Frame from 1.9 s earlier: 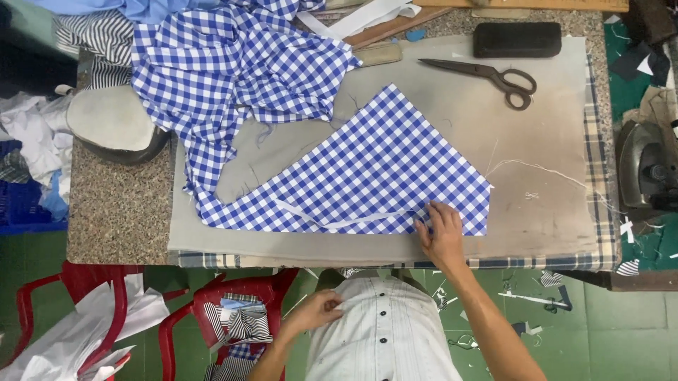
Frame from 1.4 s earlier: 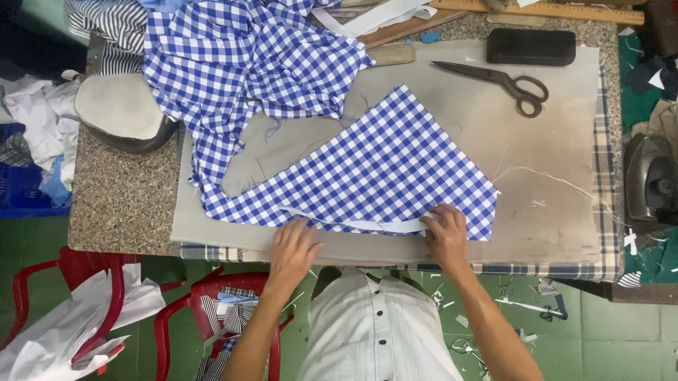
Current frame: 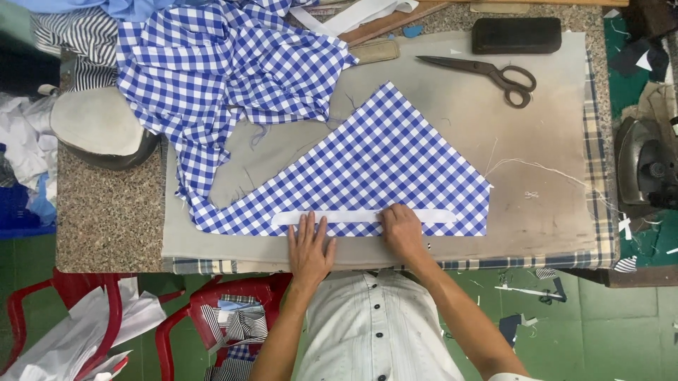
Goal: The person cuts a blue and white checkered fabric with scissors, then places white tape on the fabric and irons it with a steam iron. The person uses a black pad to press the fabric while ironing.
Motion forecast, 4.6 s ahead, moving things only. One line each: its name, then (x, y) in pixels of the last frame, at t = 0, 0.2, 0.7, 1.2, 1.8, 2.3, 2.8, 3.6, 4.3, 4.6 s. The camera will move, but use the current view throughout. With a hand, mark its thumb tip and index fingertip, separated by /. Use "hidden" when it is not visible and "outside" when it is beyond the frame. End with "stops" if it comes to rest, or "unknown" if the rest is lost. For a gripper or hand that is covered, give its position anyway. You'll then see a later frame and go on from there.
white tape strip: (362, 216) (361, 216) (365, 211) (371, 128) stops
white tape strip: (312, 23) (312, 23) (312, 23) (312, 23) outside outside (391, 188) (391, 215) (381, 210) (381, 210)
left hand: (334, 238)/(326, 218) (334, 238)/(326, 217) (349, 214)/(341, 213) (325, 59)/(326, 58) outside (283, 28)/(261, 6) (385, 196)/(388, 172) (313, 225)/(314, 214) (315, 187)/(308, 171) (326, 177)/(311, 153)
right hand: (381, 213)/(384, 215) (421, 211)/(423, 211) (491, 207)/(492, 207) (429, 121)/(432, 119) (443, 121)/(444, 118) (484, 240)/(485, 235) (479, 284)/(473, 249) (472, 207)/(473, 200) (450, 172)/(454, 164) (420, 104)/(426, 88)

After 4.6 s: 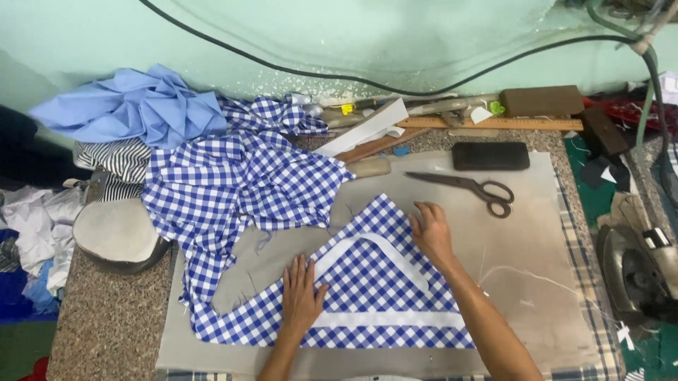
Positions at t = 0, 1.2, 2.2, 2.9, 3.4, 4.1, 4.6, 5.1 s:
white tape strip: (381, 319) (381, 319) hidden (373, 315) (362, 317) (347, 324) (329, 132) (329, 132)
white tape strip: (385, 133) (429, 256) (358, 319) (357, 273) (357, 273) (357, 273) (358, 272) (352, 275)
left hand: (326, 284)/(312, 259) (336, 285)/(327, 263) (279, 318)/(292, 309) (290, 321)/(287, 310) (321, 341)/(311, 321) (369, 310)/(369, 316) (356, 197)/(340, 183) (364, 325)/(376, 326)
right hand: (412, 217)/(416, 203) (433, 259)/(430, 262) (429, 342)/(423, 323) (392, 324)/(389, 316) (354, 353)/(363, 328) (422, 315)/(415, 307) (417, 275)/(422, 265) (403, 310)/(406, 308)

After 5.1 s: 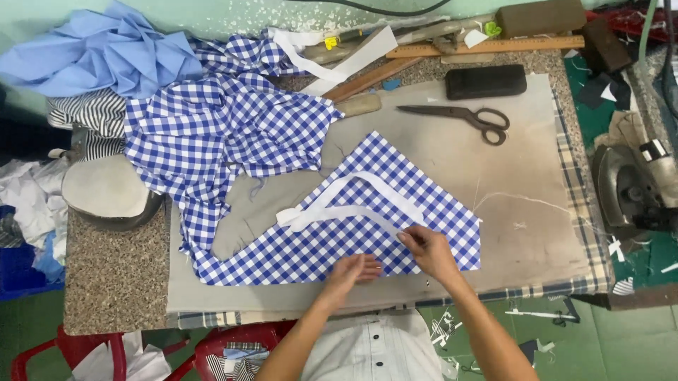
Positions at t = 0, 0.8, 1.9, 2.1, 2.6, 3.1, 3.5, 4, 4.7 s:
white tape strip: (347, 211) (346, 281) (362, 252) stops
steam iron: (632, 188) (632, 188) (632, 188) (632, 188) (638, 185) (548, 237) (546, 250) (554, 236) (552, 235)
left hand: (361, 255)/(373, 257) (369, 301)/(360, 317) (280, 282)/(260, 277) (356, 285)/(332, 276) (415, 319)/(397, 304) (347, 290)/(345, 272) (440, 290)/(430, 263) (441, 279)/(429, 252) (455, 282)/(435, 249)
right hand: (399, 239)/(402, 237) (362, 318)/(379, 268) (534, 239)/(546, 222) (617, 226)/outside (648, 166)/(654, 159) (548, 218)/(570, 223) (538, 234)/(562, 234) (565, 272)/(577, 245) (563, 270)/(573, 244)

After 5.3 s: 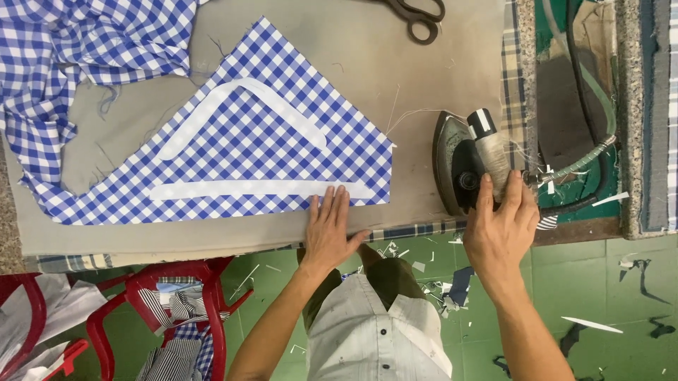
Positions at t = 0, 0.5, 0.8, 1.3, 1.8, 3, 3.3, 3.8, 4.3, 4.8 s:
steam iron: (471, 165) (471, 168) (469, 167) (375, 183) (383, 187) (378, 187) (375, 186) stops
left hand: (371, 231)/(349, 191) (353, 236)/(327, 195) (250, 245)/(219, 214) (192, 216)/(149, 201) (281, 119)/(278, 152) (236, 130)/(223, 112) (248, 209)/(227, 180) (255, 215)/(234, 188) (264, 217)/(237, 188) (310, 220)/(287, 188)
right hand: (476, 204)/(488, 176) (487, 213)/(510, 171) (476, 152)/(483, 152) (360, 198)/(371, 165) (364, 205)/(383, 181) (362, 206)/(366, 176) (364, 206)/(365, 175) (368, 210)/(374, 178) stops

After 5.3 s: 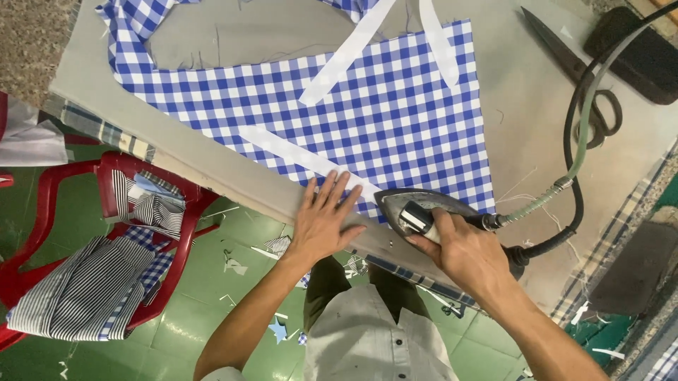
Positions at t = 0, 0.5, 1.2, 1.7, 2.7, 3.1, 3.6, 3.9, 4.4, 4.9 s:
steam iron: (432, 224) (420, 212) (419, 215) (415, 207) (397, 196) (397, 194) (373, 184) (357, 176) (352, 177) (423, 221)
left hand: (368, 227)/(362, 187) (258, 171)/(223, 145) (320, 191)/(307, 150) (319, 190)/(310, 150) (302, 185)/(293, 145) (302, 184)/(292, 146) (301, 182)/(293, 145) (269, 166)/(256, 132) (265, 182)/(242, 147) (359, 280)/(329, 261)
right hand: (412, 240)/(436, 215) (398, 223)/(422, 203) (468, 265)/(438, 234) (394, 222)/(416, 194) (374, 214)/(387, 174) (375, 208)/(399, 189) (345, 196)/(368, 171) (329, 187)/(351, 165) (319, 190)/(339, 161) (393, 237)/(411, 216)

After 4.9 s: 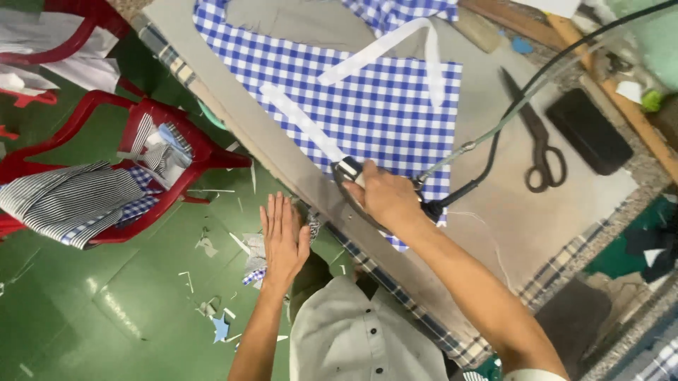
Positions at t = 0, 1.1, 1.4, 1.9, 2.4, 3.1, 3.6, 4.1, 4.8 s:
steam iron: (376, 193) (385, 202) (385, 202) (377, 203) (377, 198) (371, 183) (374, 187) (376, 191) (391, 210)
black rectangular pad: (589, 131) (636, 168) (502, 292) (354, 293) (308, 212) (268, 91) (287, 117) (299, 119) (298, 118)
left hand: (307, 226)/(288, 199) (476, 308)/(475, 289) (529, 372)/(499, 270) (365, 331)/(360, 290) (318, 235)/(296, 206) (264, 113)/(290, 86) (280, 140)/(309, 110) (309, 123)/(312, 107) (311, 126)/(310, 103)
right hand: (345, 186)/(367, 181) (623, 180)/outside (493, 327)/(505, 260) (388, 218)/(386, 192) (362, 194)/(376, 175) (353, 190)/(374, 179) (351, 188)/(373, 179) (350, 189)/(370, 184) (372, 203)/(393, 195)

